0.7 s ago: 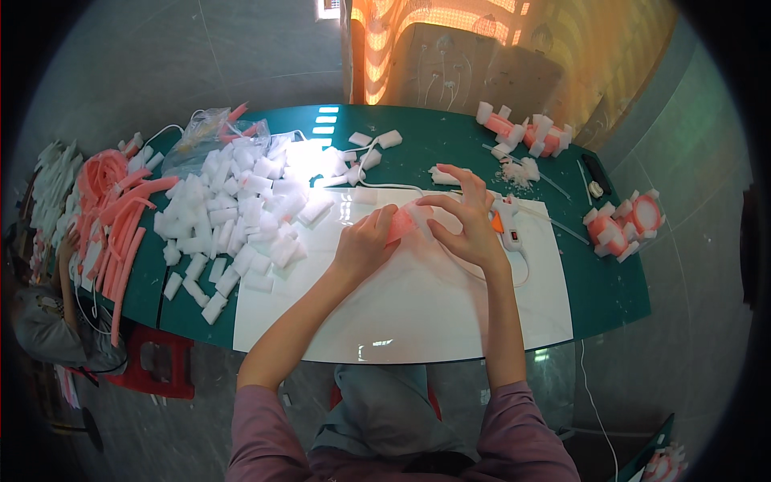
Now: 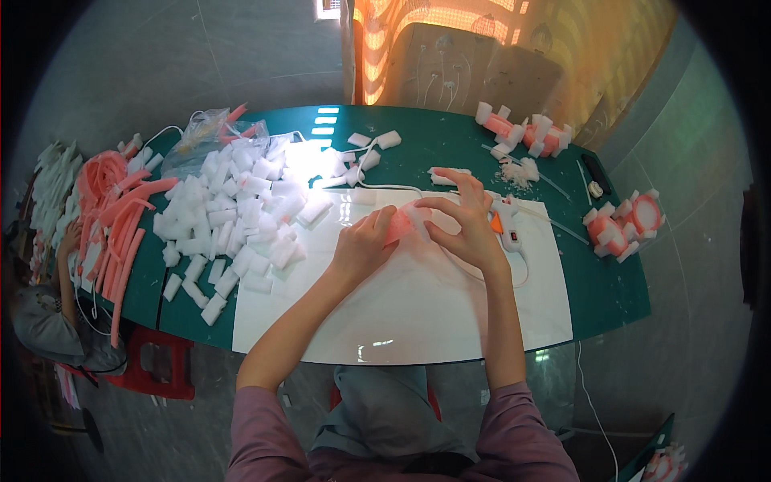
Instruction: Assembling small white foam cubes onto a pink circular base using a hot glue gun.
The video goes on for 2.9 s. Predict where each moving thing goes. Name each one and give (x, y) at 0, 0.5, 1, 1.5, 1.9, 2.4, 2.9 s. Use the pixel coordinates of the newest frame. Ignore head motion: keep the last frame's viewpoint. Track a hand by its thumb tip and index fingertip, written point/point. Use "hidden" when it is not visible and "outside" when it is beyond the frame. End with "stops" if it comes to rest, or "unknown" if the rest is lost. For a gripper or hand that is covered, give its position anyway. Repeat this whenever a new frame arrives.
pink circular foam base: (399, 225) (396, 224) (396, 224) (395, 224) (398, 221) (411, 214) (410, 214)
left hand: (395, 238)/(392, 211) (394, 236)/(389, 210) (392, 237)/(391, 211) (392, 236)/(389, 210) (397, 235)/(394, 209) (405, 229)/(399, 209) (409, 230)/(401, 208)

